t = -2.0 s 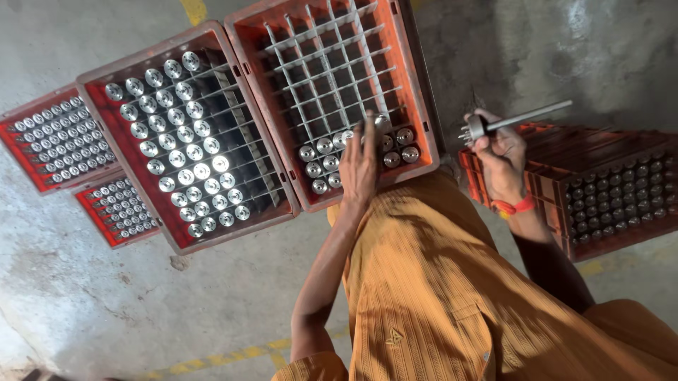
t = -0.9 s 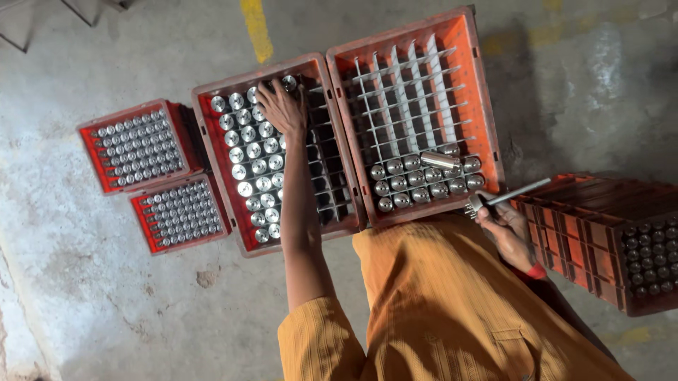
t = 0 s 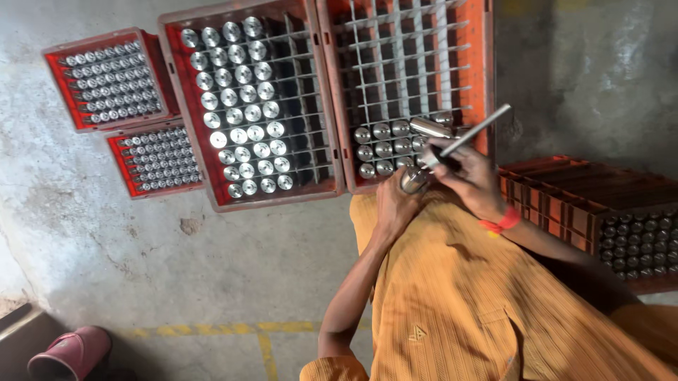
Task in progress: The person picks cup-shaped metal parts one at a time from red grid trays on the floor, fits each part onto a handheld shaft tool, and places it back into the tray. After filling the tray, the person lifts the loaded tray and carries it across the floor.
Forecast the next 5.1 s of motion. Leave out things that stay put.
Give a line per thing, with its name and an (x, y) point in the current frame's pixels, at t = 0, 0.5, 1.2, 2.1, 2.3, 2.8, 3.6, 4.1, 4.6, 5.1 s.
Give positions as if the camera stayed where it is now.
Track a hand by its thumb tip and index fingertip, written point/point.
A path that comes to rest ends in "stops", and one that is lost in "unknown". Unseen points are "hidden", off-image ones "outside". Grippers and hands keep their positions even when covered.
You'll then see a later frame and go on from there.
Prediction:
metal shaft tool with pinned head: (453, 145) (476, 147) (515, 152) (493, 170) (495, 176) (458, 150) (580, 136) (530, 152) (503, 155) (512, 152)
cup-shaped steel part: (431, 128) (431, 128) (443, 127) (411, 126) (411, 126) (411, 126) (411, 126) (423, 128) (406, 132) (406, 132)
cup-shaped steel part: (413, 180) (440, 176) (365, 120) stops
cup-shaped steel part: (263, 71) (263, 71) (263, 71) (267, 75) (268, 91) (406, 179) (441, 128) (446, 147) (437, 133) (441, 127)
left hand: (427, 185)/(414, 176) (447, 191)/(432, 171) (438, 153)/(443, 135) (282, 72)/(256, 63) (272, 99)/(249, 90) (418, 182)/(408, 169) (439, 144)/(432, 112) (449, 144)/(428, 118) (416, 160)/(410, 137) (442, 140)/(447, 126)
right hand: (433, 174)/(430, 146) (462, 166)/(457, 144) (494, 164)/(495, 144) (474, 183)/(476, 164) (475, 188)/(477, 170) (437, 178)/(435, 150) (553, 146)/(560, 123) (508, 164)/(511, 143) (481, 170)/(483, 148) (488, 162)/(488, 144)

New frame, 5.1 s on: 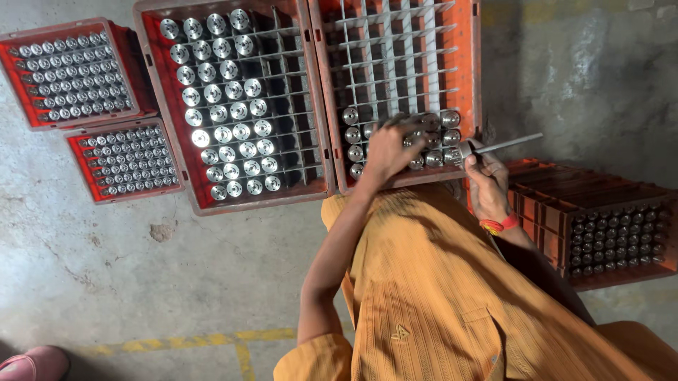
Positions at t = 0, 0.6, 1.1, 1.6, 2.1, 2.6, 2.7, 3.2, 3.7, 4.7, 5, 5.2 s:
metal shaft tool with pinned head: (489, 148) (473, 144) (467, 142) (487, 157) (463, 148) (460, 148) (493, 130) (491, 143) (458, 156) (456, 170) (472, 152) (511, 140)
cup-shaped steel part: (272, 183) (272, 183) (270, 182) (263, 196) (416, 175) (426, 175) (404, 161) (344, 98) stops
cup-shaped steel part: (269, 165) (269, 165) (269, 165) (269, 165) (269, 165) (269, 165) (269, 165) (269, 165) (267, 168) (425, 186) (422, 176) (368, 120)
left hand: (422, 137)/(427, 124) (410, 141)/(424, 116) (281, 190)/(252, 182) (260, 209)/(241, 198) (423, 184)/(412, 170) (431, 191)/(418, 165) (412, 170)/(394, 144) (335, 120)/(340, 98) (279, 167)/(259, 161) (430, 198)/(423, 178) (426, 191)/(413, 168) (370, 134)/(358, 104)
right hand: (467, 158)/(467, 140) (456, 156)/(453, 138) (447, 157)/(445, 137) (470, 168)/(469, 151) (443, 174)/(440, 143) (448, 169)/(442, 145) (471, 148)/(470, 126) (467, 158)/(472, 133) (440, 169)/(440, 149) (437, 196)/(433, 164) (455, 170)/(455, 148) (488, 151)/(494, 131)

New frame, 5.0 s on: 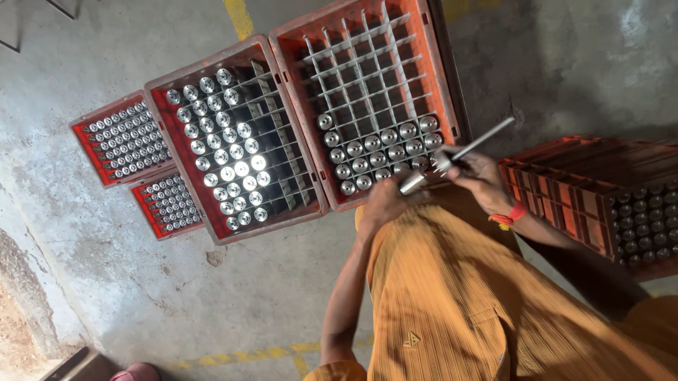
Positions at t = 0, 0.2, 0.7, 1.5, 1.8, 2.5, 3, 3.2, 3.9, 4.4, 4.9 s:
metal shaft tool with pinned head: (464, 150) (505, 131) (465, 153) (445, 162) (418, 151) (489, 128) (488, 134) (480, 144) (449, 162) (474, 166) (449, 171)
cup-shaped steel part: (412, 182) (352, 137) (319, 103) stops
cup-shaped steel part: (263, 178) (263, 178) (263, 178) (273, 197) (379, 182) (374, 155) (306, 74) (312, 85) stops
cup-shaped steel part: (257, 162) (257, 162) (257, 162) (257, 162) (257, 162) (257, 162) (257, 162) (257, 162) (257, 162) (267, 195) (409, 196)
left hand: (424, 196)/(410, 174) (363, 148)/(347, 123) (323, 139)/(318, 122) (267, 196)/(262, 186) (393, 183)/(378, 171) (379, 165)/(370, 160) (326, 96)/(318, 74) (316, 143)/(306, 125) (240, 169)/(230, 167) (268, 198)/(247, 197) (428, 204)/(412, 194)
right hand: (450, 171)/(446, 149) (482, 146)/(486, 124) (446, 171)/(446, 149) (431, 182)/(427, 159) (406, 181)/(398, 155) (469, 147)/(469, 125) (467, 152)/(468, 131) (459, 163)/(459, 139) (434, 183)/(431, 160) (458, 186)/(456, 163) (434, 204)/(427, 172)

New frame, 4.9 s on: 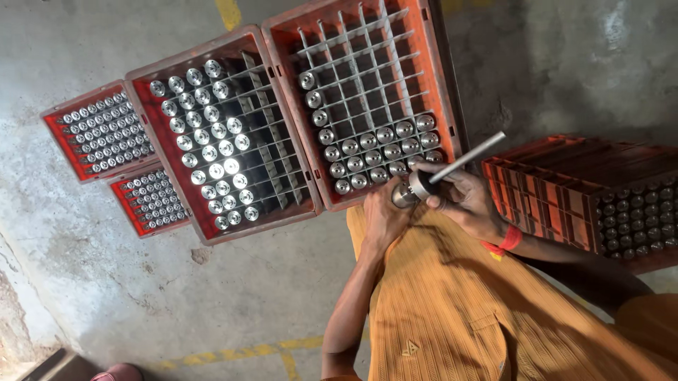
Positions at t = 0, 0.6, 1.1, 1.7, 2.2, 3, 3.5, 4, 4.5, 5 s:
metal shaft tool with pinned head: (446, 170) (498, 140) (471, 151) (431, 162) (406, 175) (464, 177) (492, 167) (473, 181) (441, 181) (420, 178)
cup-shaped steel part: (404, 195) (368, 147) (300, 57) stops
cup-shaped steel part: (242, 142) (242, 142) (242, 142) (246, 141) (319, 192) (396, 191) (290, 41) stops
cup-shaped steel part: (234, 125) (234, 125) (234, 125) (234, 125) (234, 125) (234, 125) (234, 125) (234, 125) (234, 130) (351, 206)
left hand: (423, 203)/(406, 193) (377, 152)/(361, 127) (298, 85)/(292, 42) (258, 130)/(235, 122) (344, 176)/(336, 188) (401, 194)/(393, 184) (281, 55)/(280, 22) (262, 159)/(251, 151) (249, 135)/(226, 116) (373, 199)/(362, 192)
right hand: (431, 203)/(423, 170) (472, 161)/(477, 130) (448, 172)/(451, 145) (417, 188)/(414, 159) (397, 205)/(388, 175) (443, 205)/(440, 173) (465, 188)/(472, 154) (449, 197)/(454, 168) (424, 203)/(426, 175) (406, 204)/(402, 174)

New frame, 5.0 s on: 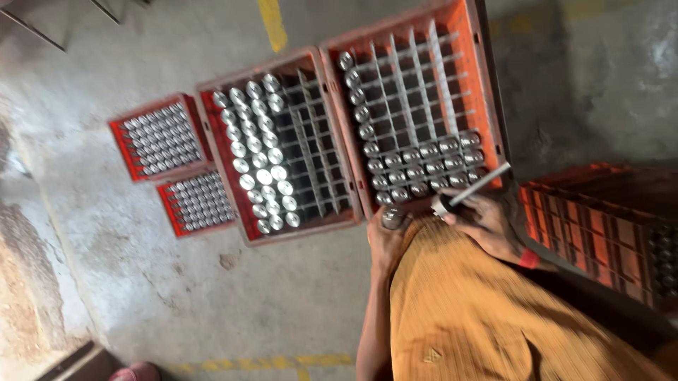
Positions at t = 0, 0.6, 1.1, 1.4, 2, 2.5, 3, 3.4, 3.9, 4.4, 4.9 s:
metal shaft tool with pinned head: (463, 195) (483, 214) (520, 221) (553, 202) (506, 204) (458, 207) (476, 183) (499, 186) (514, 191) (536, 173) (518, 184)
cup-shaped steel part: (393, 218) (448, 224) (471, 227) (438, 194) (389, 145) stops
cup-shaped steel part: (292, 219) (292, 219) (292, 219) (292, 219) (292, 219) (293, 220) (396, 200) (453, 212) (471, 216) (405, 142) (408, 139)
left hand: (414, 213)/(403, 205) (461, 231)/(452, 211) (476, 238)/(472, 212) (453, 214)/(444, 204) (328, 210)/(325, 202) (307, 223)/(287, 220) (411, 197)/(397, 187) (462, 218)/(452, 202) (473, 230)/(467, 206) (393, 161)/(402, 134) (291, 222)/(266, 217)
right hand: (447, 220)/(444, 190) (465, 246)/(453, 210) (532, 209)/(495, 217) (593, 184)/(549, 201) (518, 179)/(496, 194) (454, 186)/(442, 202) (473, 153)/(459, 171) (501, 162)/(481, 178) (509, 175)/(491, 188) (550, 147)/(531, 163) (526, 156)/(509, 174)

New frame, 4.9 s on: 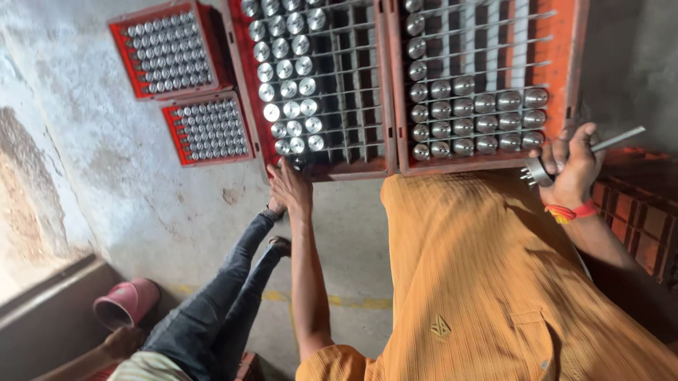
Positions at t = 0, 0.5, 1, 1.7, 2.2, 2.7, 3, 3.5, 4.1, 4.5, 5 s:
metal shaft tool with pinned head: (575, 156) (544, 158) (549, 145) (575, 144) (616, 133) (585, 154) (550, 147) (520, 149) (556, 141) (616, 140) (598, 167)
cup-shaped steel part: (299, 162) (296, 166) (453, 154) (532, 168) (489, 92) (488, 83) stops
cup-shaped steel part: (282, 146) (282, 146) (282, 146) (282, 146) (282, 146) (282, 146) (279, 150) (363, 152) (505, 172) (491, 85) (502, 82)
left hand: (309, 164)/(284, 154) (312, 170)/(290, 164) (461, 155)/(447, 150) (520, 182)/(508, 161) (462, 111)/(476, 77) (323, 151)/(317, 138) (289, 153)/(272, 139) (373, 149)/(372, 147) (517, 187)/(507, 160) (475, 102)/(503, 74) (290, 167)/(279, 150)
right hand: (596, 124)/(567, 142) (552, 130)/(539, 144) (556, 114)/(534, 131) (588, 117)/(559, 134) (647, 106)/(613, 118) (606, 126)/(578, 141) (565, 121)/(542, 136) (524, 120)/(507, 137) (562, 117)/(539, 136) (647, 116)/(611, 126) (619, 138)/(586, 153)

